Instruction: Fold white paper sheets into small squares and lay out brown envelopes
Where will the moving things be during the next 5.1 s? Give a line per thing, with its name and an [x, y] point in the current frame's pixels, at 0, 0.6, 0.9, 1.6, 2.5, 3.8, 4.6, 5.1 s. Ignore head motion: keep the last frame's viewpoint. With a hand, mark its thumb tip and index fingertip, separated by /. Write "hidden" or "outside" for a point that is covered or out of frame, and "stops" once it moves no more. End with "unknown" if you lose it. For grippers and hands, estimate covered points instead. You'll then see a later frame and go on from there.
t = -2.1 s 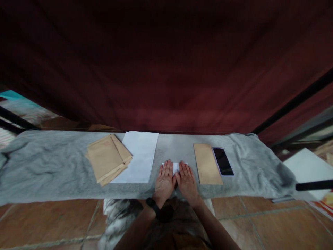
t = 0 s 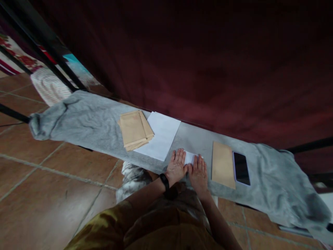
left hand: [187, 165]/[185, 153] [186, 163]/[186, 153] [182, 154]/[187, 152] [181, 166]/[187, 164] [187, 164]/[184, 151] [179, 161]/[184, 153] [185, 178]/[187, 165] [199, 169]/[202, 161]
right hand: [190, 166]/[195, 157] [191, 170]/[199, 161] [193, 170]/[200, 160] [193, 171]/[195, 160] [195, 170]/[202, 160] [192, 181]/[199, 169] [193, 182]/[201, 172] [196, 185]/[200, 173]

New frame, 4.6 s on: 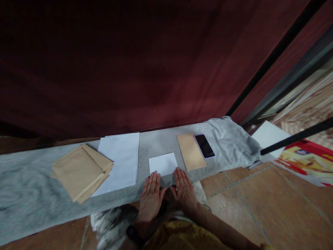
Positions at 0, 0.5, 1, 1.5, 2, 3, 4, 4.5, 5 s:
left hand: [164, 188]/[160, 174] [173, 170]/[173, 161] [164, 169]/[162, 158] [161, 170]/[156, 159] [160, 170]/[155, 159] [157, 177]/[162, 171] [170, 172]/[166, 159] [163, 170]/[159, 159] [162, 172]/[156, 159]
right hand: [172, 187]/[175, 172] [176, 187]/[175, 173] [170, 175]/[172, 167] [169, 161]/[168, 154] [170, 157]/[168, 155] [174, 171]/[166, 164] [168, 166]/[164, 159] [167, 166]/[167, 155] [166, 166]/[165, 158]

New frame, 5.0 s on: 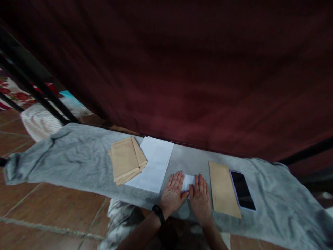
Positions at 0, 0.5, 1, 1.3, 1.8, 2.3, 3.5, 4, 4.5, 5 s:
folded white paper: [187, 183] [188, 184] [189, 185] [190, 185] [188, 184] [191, 182] [192, 186] [195, 186] [200, 167] [193, 184]
left hand: [188, 193]/[186, 176] [188, 193]/[184, 176] [187, 190]/[183, 175] [185, 189]/[183, 175] [184, 190]/[183, 175] [186, 186]/[187, 172] [183, 203]/[185, 189] [187, 181]/[190, 174] [193, 173]/[194, 173] [183, 197]/[189, 194]
right hand: [192, 189]/[193, 179] [192, 188]/[197, 178] [195, 191]/[202, 181] [189, 189]/[192, 178] [194, 189]/[201, 179] [193, 187]/[200, 178] [193, 194]/[198, 183] [194, 207]/[196, 194] [203, 209]/[204, 194] [202, 212]/[198, 198]

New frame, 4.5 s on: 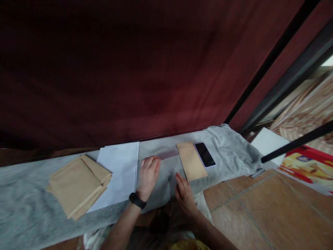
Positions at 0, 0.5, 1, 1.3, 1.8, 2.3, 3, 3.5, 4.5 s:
folded white paper: [165, 156] [165, 173] [165, 174] [165, 174] [163, 175] [163, 175] [165, 176] [164, 176] hidden
left hand: [159, 164]/[161, 163] [159, 189]/[165, 183] [164, 186]/[164, 174] [164, 187]/[164, 175] [163, 184]/[157, 171] [159, 185]/[154, 173] [168, 200]/[166, 187] [166, 202]/[162, 187] [163, 204]/[157, 188]
right hand: [179, 189]/[175, 176] [177, 192]/[171, 182] [170, 187]/[168, 176] [164, 179]/[162, 170] [167, 178]/[168, 166] [163, 180]/[163, 170] [157, 182]/[154, 173] [167, 177]/[168, 165] unknown

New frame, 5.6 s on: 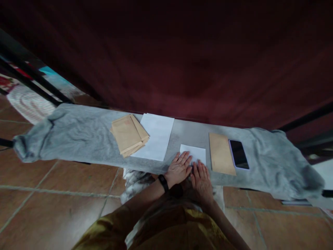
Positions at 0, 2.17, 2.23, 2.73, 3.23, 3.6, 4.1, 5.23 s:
folded white paper: [193, 156] [207, 153] stops
brown envelope: [127, 134] [171, 153] [170, 150] [172, 149] [178, 153] [186, 150] [190, 163] [193, 173]
left hand: [191, 168]/[193, 157] [173, 160]/[167, 161] [173, 161]/[168, 162] [176, 160]/[171, 162] unknown
right hand: [193, 175]/[194, 163] [187, 160]/[186, 155] [188, 160]/[188, 154] [193, 159]/[191, 154] [193, 159]/[189, 156] [197, 156]/[197, 159] [202, 165]/[200, 163] unknown

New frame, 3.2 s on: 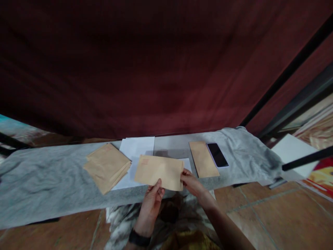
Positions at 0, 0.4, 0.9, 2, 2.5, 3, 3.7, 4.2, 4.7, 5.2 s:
folded white paper: [186, 164] [186, 164] [186, 164] [186, 164] [186, 164] [182, 166] [178, 168] [180, 169] [184, 170] [187, 167]
brown envelope: [159, 172] [166, 167] [172, 179] [178, 188] [167, 185] [149, 182] [149, 182] [156, 180] [162, 177] [165, 176]
right hand: [176, 174]/[173, 172] [180, 169]/[180, 173] [186, 177]/[184, 176] unknown

